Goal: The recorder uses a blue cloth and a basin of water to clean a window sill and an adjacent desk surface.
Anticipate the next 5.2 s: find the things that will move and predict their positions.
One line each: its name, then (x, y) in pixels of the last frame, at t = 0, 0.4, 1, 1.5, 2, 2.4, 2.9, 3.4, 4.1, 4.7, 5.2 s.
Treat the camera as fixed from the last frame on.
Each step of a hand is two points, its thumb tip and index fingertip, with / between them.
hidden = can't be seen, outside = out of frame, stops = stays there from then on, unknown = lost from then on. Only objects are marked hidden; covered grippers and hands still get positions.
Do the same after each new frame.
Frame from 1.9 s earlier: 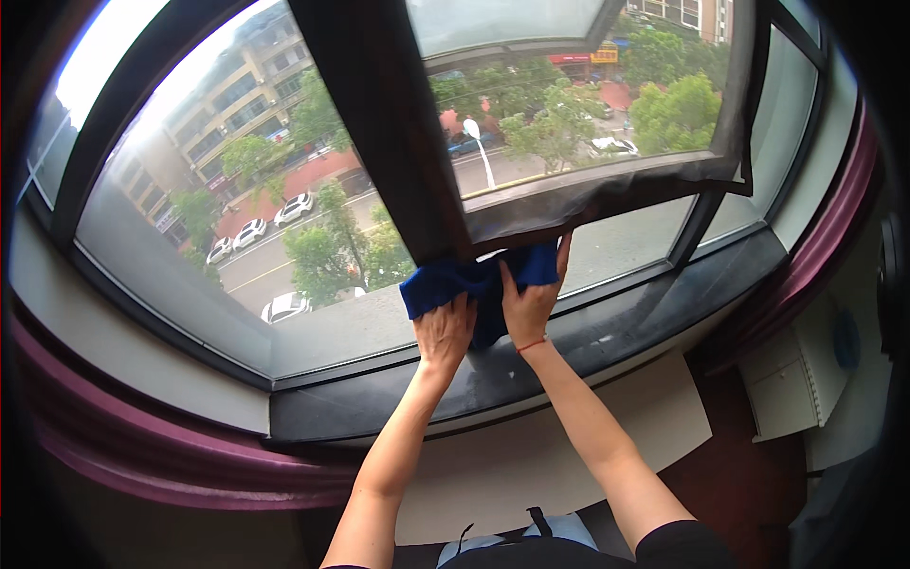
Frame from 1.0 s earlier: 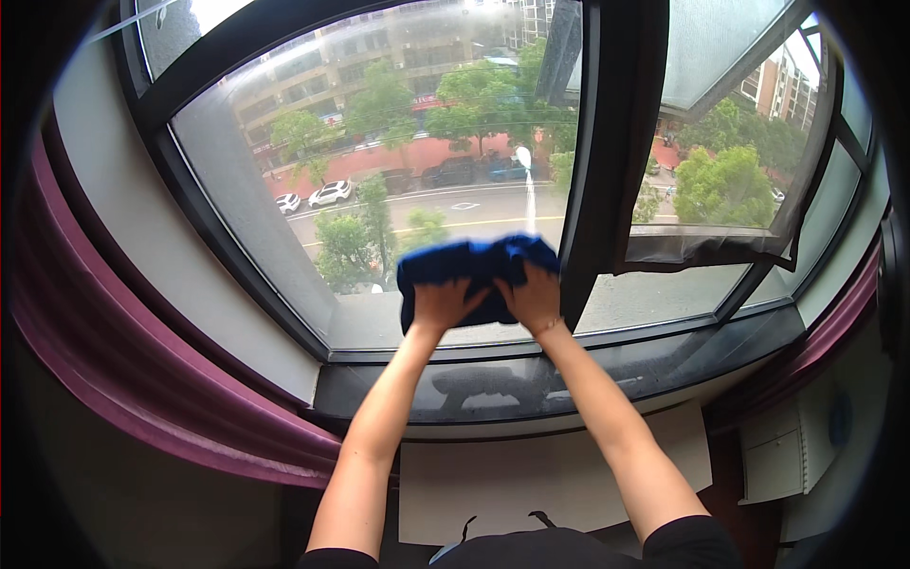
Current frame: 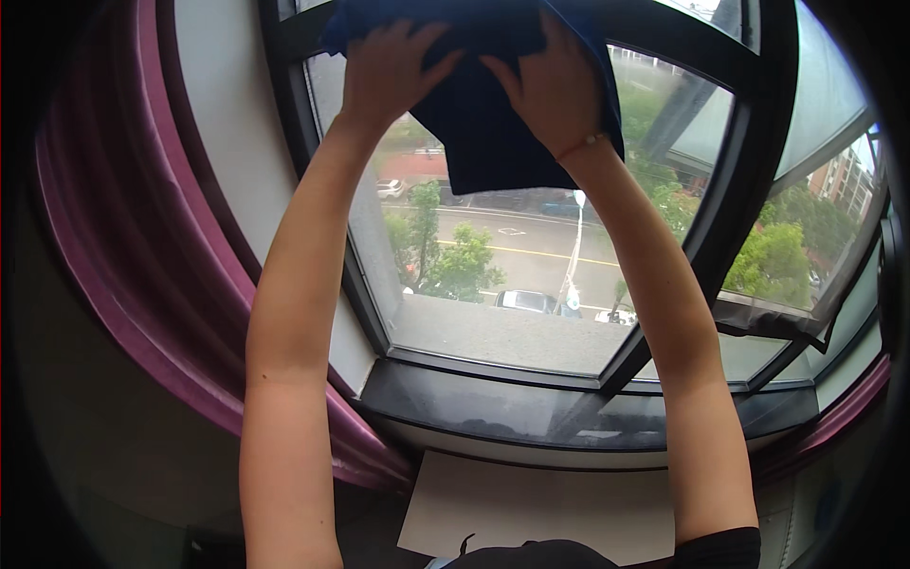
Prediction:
blue cloth: (481, 88) (352, 149) (403, 263) (559, 140) (653, 209) (587, 357) (560, 195) (509, 336) (424, 339) (597, 265) (580, 407)
left hand: (457, 56)/(442, 29) (339, 150)/(329, 151) (399, 263)/(377, 256) (558, 125)/(518, 94) (667, 244)/(670, 210) (576, 364)/(579, 344) (541, 178)/(526, 139) (483, 340)/(467, 331) (414, 335)/(407, 314) (597, 281)/(592, 263) (566, 417)/(568, 392)
right hand: (489, 57)/(518, 39) (345, 144)/(338, 121) (407, 271)/(394, 233) (583, 121)/(606, 129) (679, 219)/(694, 189) (604, 373)/(622, 344) (574, 187)/(588, 167) (533, 341)/(519, 325) (454, 348)/(443, 332) (615, 279)/(635, 258) (609, 438)/(632, 411)

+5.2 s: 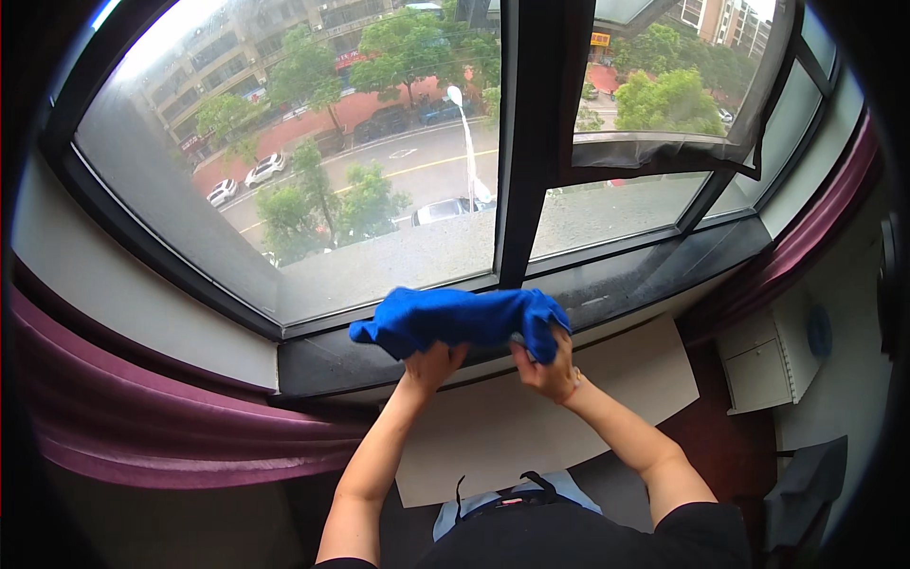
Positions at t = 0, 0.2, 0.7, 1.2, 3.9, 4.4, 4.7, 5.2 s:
blue cloth: (466, 319) (493, 346) (442, 339) (338, 367) (674, 193) (547, 217) (503, 243) (505, 222)
left hand: (462, 331)/(450, 306) (498, 346)/(490, 318) (435, 349)/(428, 335) (322, 370)/(313, 367) (644, 212)/(654, 197) (518, 228)/(509, 205) (507, 255)/(500, 225) (522, 232)/(510, 203)
right hand: (512, 342)/(521, 306) (546, 333)/(559, 304) (459, 344)/(482, 340) (347, 377)/(358, 363) (676, 195)/(697, 180) (568, 215)/(583, 186) (519, 259)/(510, 237) (533, 235)/(524, 201)

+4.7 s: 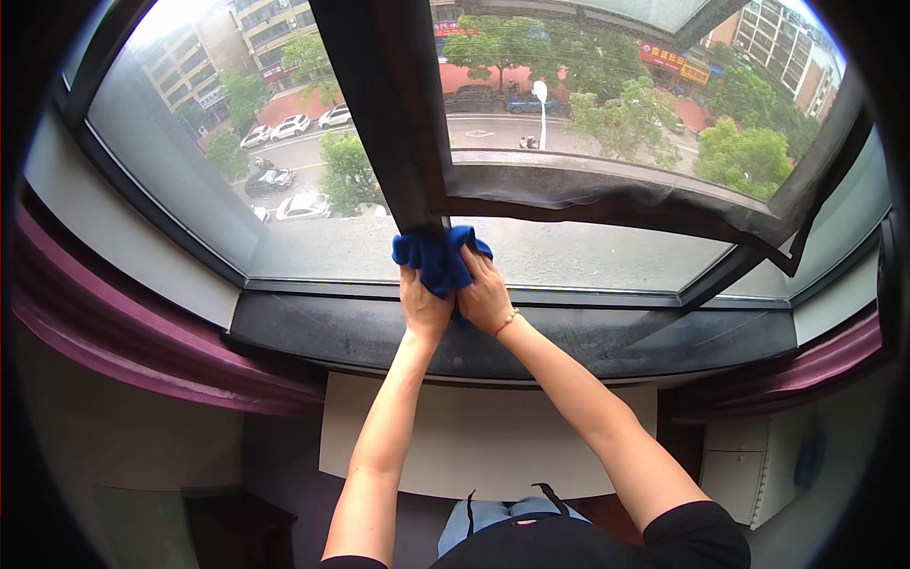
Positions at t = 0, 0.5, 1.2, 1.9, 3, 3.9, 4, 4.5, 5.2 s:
blue cloth: (442, 259) (437, 238) (455, 250) (701, 269) (677, 338) (339, 341) (327, 345) (513, 358) (591, 359)
left hand: (448, 272)/(438, 240) (461, 253)/(446, 219) (462, 251)/(444, 227) (693, 267)/(697, 242) (677, 355)/(676, 322) (312, 342)/(305, 326) (295, 352)/(287, 337) (492, 376)/(466, 363) (577, 388)/(548, 365)
right hand: (457, 281)/(450, 255) (467, 261)/(460, 221) (516, 266)/(510, 249) (723, 253)/(742, 231) (698, 336)/(716, 322) (350, 366)/(342, 339) (338, 371)/(322, 350) (534, 385)/(530, 346) (621, 373)/(628, 333)

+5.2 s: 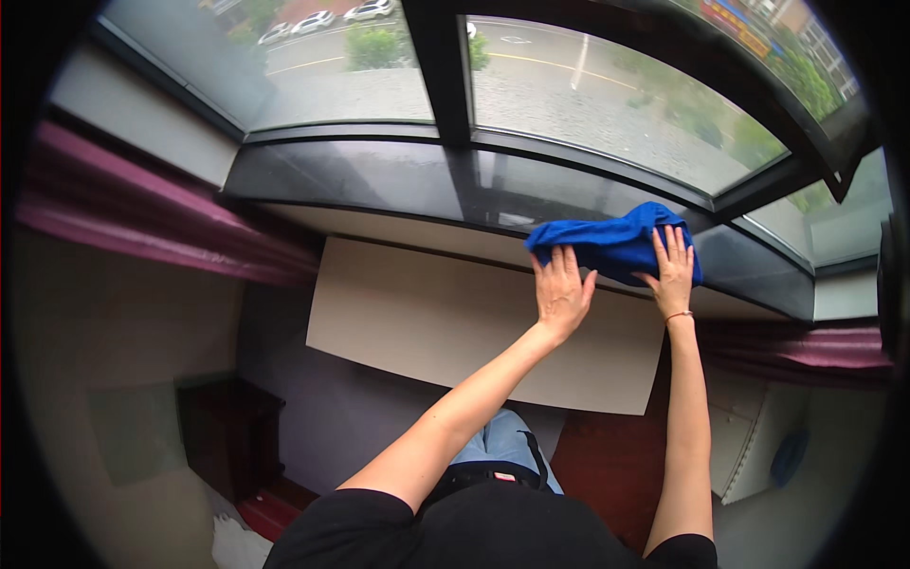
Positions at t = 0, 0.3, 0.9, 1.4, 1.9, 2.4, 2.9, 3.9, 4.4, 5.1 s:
blue cloth: (611, 245) (472, 226) (321, 186) (258, 180) (335, 201) (532, 230) (606, 237) (726, 284) (774, 293) (742, 283)
left hand: (592, 272)/(564, 238) (434, 252)/(405, 256) (323, 199)/(327, 191) unknown
right hand: (640, 272)/(655, 227) (482, 229)/(475, 193) (281, 198)/(269, 183) (246, 200)/(233, 185) (336, 215)/(308, 201) (572, 245)/(577, 213) (637, 255)/(658, 245) (723, 305)/(717, 303) (770, 304)/(771, 293) (733, 285)/(726, 283)

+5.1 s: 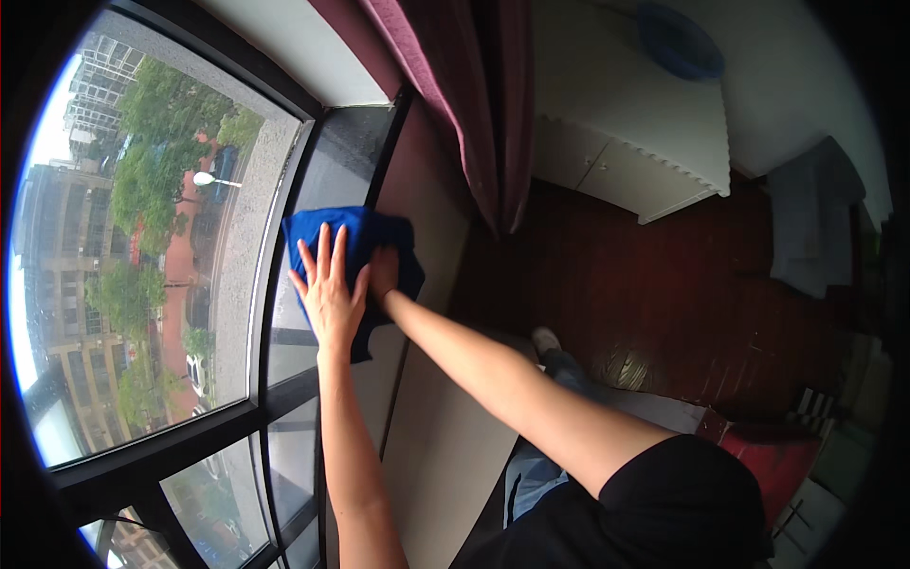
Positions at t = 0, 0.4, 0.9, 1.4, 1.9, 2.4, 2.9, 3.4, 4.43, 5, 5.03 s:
blue cloth: (353, 267) (333, 410) (340, 491) (500, 499) (469, 438) (431, 376) (502, 404) (447, 376) (416, 442) (463, 464) (452, 463)
left hand: (368, 264)/(345, 224) (314, 428)/(292, 409) (326, 519)/(304, 519) (477, 523)/(469, 521) (474, 462)/(450, 459) (441, 389)/(412, 391) (528, 438)/(500, 432) (447, 379)/(419, 375) (421, 447)/(403, 444) (461, 466)/(445, 461) (448, 464)/(432, 458)
right hand: (375, 241)/(377, 241) (344, 377)/(349, 368) (340, 486)/(342, 464) (499, 479)/(499, 464) (486, 430)/(478, 410) (434, 370)/(419, 354) (524, 416)/(515, 396) (440, 358)/(427, 340) (422, 444)/(404, 435) (469, 456)/(453, 449) (456, 452)/(440, 444)

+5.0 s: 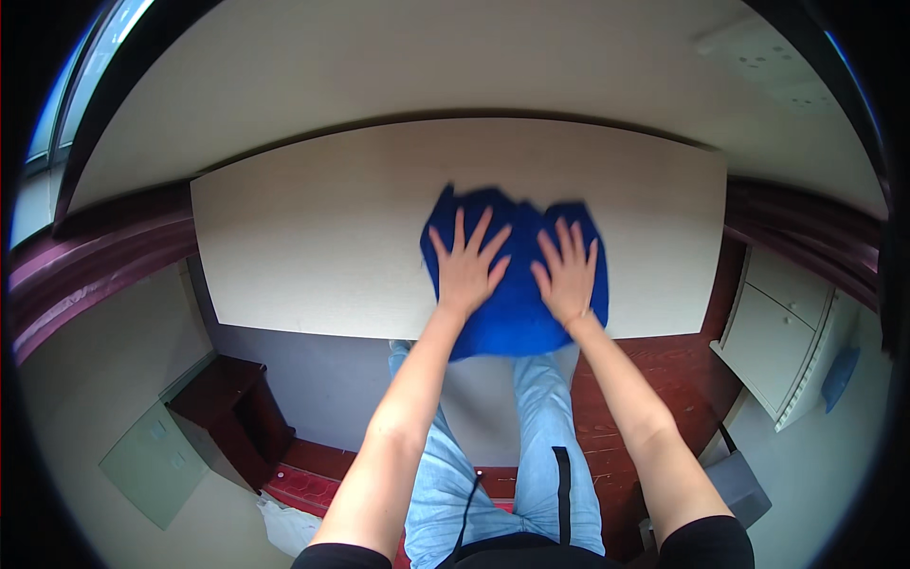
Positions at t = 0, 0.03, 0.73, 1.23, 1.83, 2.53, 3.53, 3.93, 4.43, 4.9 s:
blue cloth: (515, 273) (509, 254) (253, 207) (249, 280) (329, 304) (614, 279) (318, 296) (252, 309) (252, 294) (369, 273)
left hand: (505, 270)/(505, 240) (501, 248)/(502, 217) (243, 202)/(234, 180) (234, 285)/(222, 270) (324, 320)/(307, 301) (616, 298)/(624, 265) (326, 316)/(314, 317) (277, 310)/(286, 303) (252, 306)/(262, 290) (393, 307)/(403, 284)
right hand: (533, 276)/(537, 246) (531, 253)/(540, 221) (258, 198)/(260, 166) (243, 292)/(231, 267) (354, 322)/(336, 298) (655, 303)/(664, 277) (300, 321)/(281, 297) (247, 298)/(236, 294) (238, 313)/(221, 301) (383, 315)/(356, 297)

